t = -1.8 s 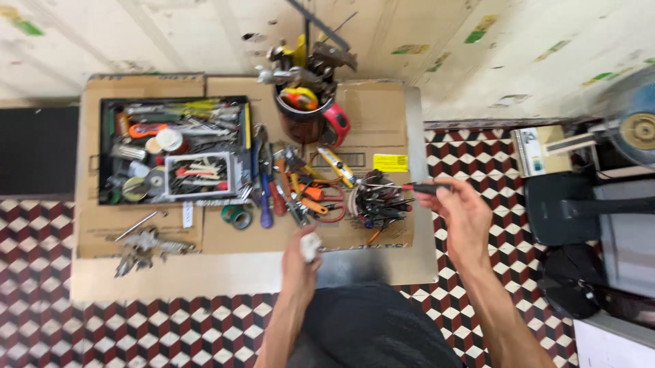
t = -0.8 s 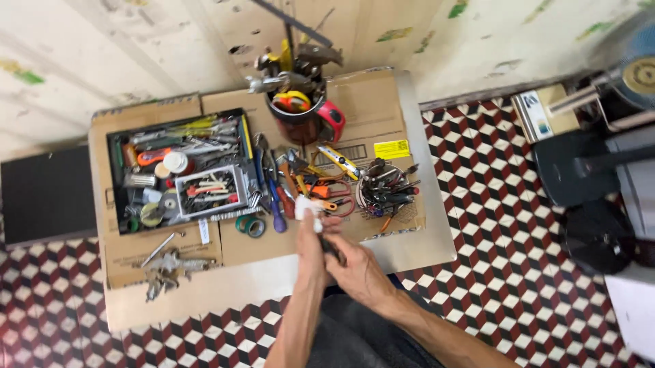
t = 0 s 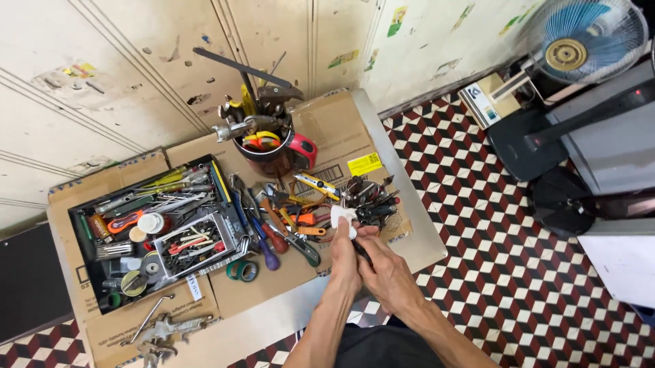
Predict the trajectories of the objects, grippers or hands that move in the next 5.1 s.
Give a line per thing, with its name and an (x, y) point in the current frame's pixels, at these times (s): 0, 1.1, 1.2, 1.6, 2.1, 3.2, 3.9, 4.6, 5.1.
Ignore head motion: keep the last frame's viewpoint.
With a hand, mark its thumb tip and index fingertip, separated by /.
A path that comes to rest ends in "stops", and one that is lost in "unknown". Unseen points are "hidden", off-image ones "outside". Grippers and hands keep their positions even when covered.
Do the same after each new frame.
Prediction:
white wiping cloth: (343, 219) (354, 260) (370, 272) (381, 267) (371, 250) (404, 265) (443, 189) (461, 188) (485, 177)
black and red screwdriver: (357, 246) (414, 147) (394, 155) hidden hidden hidden hidden hidden hidden
small metal socket wrench: hidden hidden hidden hidden hidden (379, 178) (434, 170) (458, 170) (483, 168)
left hand: (339, 218)/(358, 224) (356, 260)/(353, 246) (373, 273)/(354, 263) (385, 269)/(385, 265) (382, 252)/(395, 252) (391, 259)/(398, 259) (421, 181)/(416, 172) (443, 178)/(469, 185) (496, 177)/(481, 190)
right hand: (361, 258)/(358, 238) (418, 146)/(412, 143) (396, 157)/(391, 155) (375, 181)/(369, 173) (379, 184)/(371, 178) (382, 180)/(379, 177) (449, 167)/(448, 179) (474, 165)/(460, 170) (450, 168)/(452, 173)

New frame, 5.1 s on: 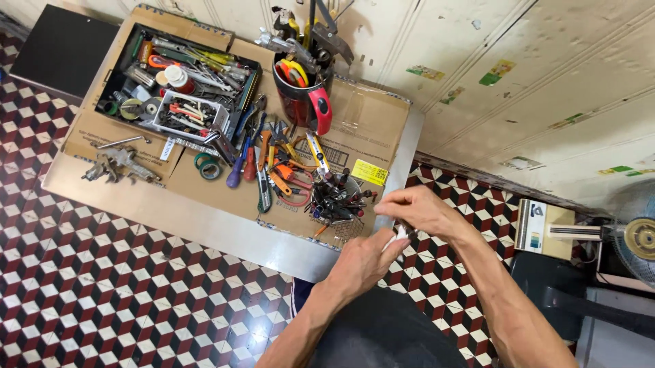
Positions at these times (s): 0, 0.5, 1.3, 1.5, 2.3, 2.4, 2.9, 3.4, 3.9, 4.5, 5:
white wiping cloth: (397, 236) (379, 224) (376, 199) (385, 227) (297, 255) (300, 289) (306, 261) (355, 198) (345, 205) (309, 189) (312, 180)
small metal socket wrench: (405, 230) (395, 211) (391, 199) (401, 201) hidden hidden hidden hidden hidden hidden hidden
red and black pliers: hidden hidden hidden hidden hidden hidden (382, 180) (363, 234) (350, 241) (348, 221) (407, 197)
left hand: (403, 243)/(385, 244) (389, 227)/(387, 223) (361, 194)/(375, 203) (377, 234)/(380, 228) (295, 245)/(299, 240) (290, 244)/(296, 240) (293, 244)/(305, 244) (347, 177)/(370, 186) (331, 175)/(339, 192) (312, 180)/(326, 185) (296, 212)/(306, 224)
right hand: (382, 206)/(384, 215) (406, 189)/(389, 179) (390, 207)/(390, 199) (404, 198)/(406, 188) (368, 170)/(365, 165) (382, 180)/(378, 172) (387, 196)/(390, 191) (385, 230)/(378, 248) (368, 240)/(362, 259) (346, 242)/(352, 239) (392, 199)/(400, 205)

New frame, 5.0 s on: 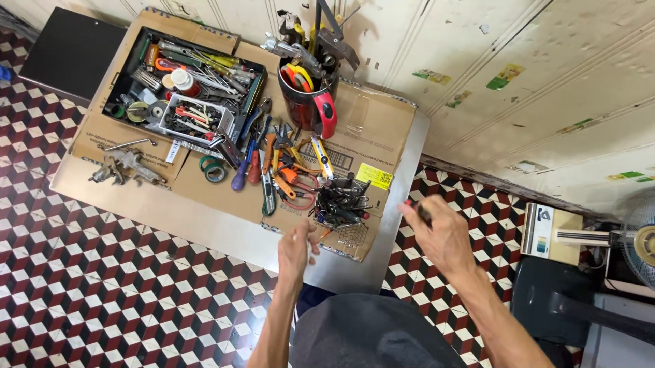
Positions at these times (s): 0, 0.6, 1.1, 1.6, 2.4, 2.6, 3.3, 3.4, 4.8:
white wiping cloth: (319, 190) (321, 180) (309, 175) (307, 263) (348, 229) (315, 213) (324, 245) (321, 238) (309, 226)
red and black pliers: (418, 210) (372, 200) hidden hidden hidden hidden hidden hidden hidden
thin metal file: hidden hidden hidden hidden (358, 257) (345, 253) (369, 192) (367, 196) hidden
left hand: (302, 222)/(312, 234) (333, 182)/(330, 174) (324, 174)/(315, 157) (290, 241)/(303, 241) (341, 211)/(348, 206) (304, 202)/(311, 198) (313, 229)/(325, 241) (315, 225)/(323, 233) (320, 218)/(318, 217)
right hand: (403, 212)/(410, 217) (375, 203)/(374, 196) (378, 186)/(374, 175) (364, 193)/(361, 189) (368, 272)/(362, 261) (370, 280)/(366, 268) (382, 188)/(384, 187) (384, 195)/(382, 193) (377, 176)/(377, 183)

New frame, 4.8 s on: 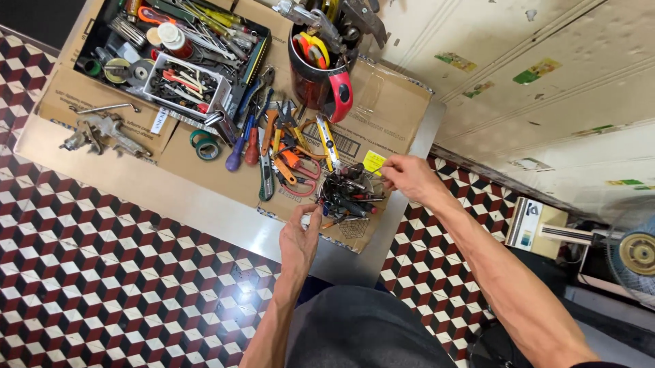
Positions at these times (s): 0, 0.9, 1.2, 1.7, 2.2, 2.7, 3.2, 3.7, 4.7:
white wiping cloth: (306, 219) (299, 231) (300, 230) (315, 209) (315, 211) (315, 213) (314, 206) (314, 198) (272, 176)
left hand: (319, 212)/(316, 209) (312, 221)/(309, 220) (312, 221)/(305, 214) (325, 207)/(320, 204) (317, 195)/(324, 182) (322, 216)/(322, 206) (328, 230)/(328, 217) (322, 199)/(320, 193) (289, 176)/(292, 170)
right hand: (384, 169)/(383, 176) (389, 191)/(386, 191) (386, 195)/(387, 194) (382, 196)/(383, 195) (366, 222)/(362, 224) (351, 234)/(362, 222) (347, 232)/(357, 217) (350, 255)/(368, 236) (312, 205)/(321, 190)

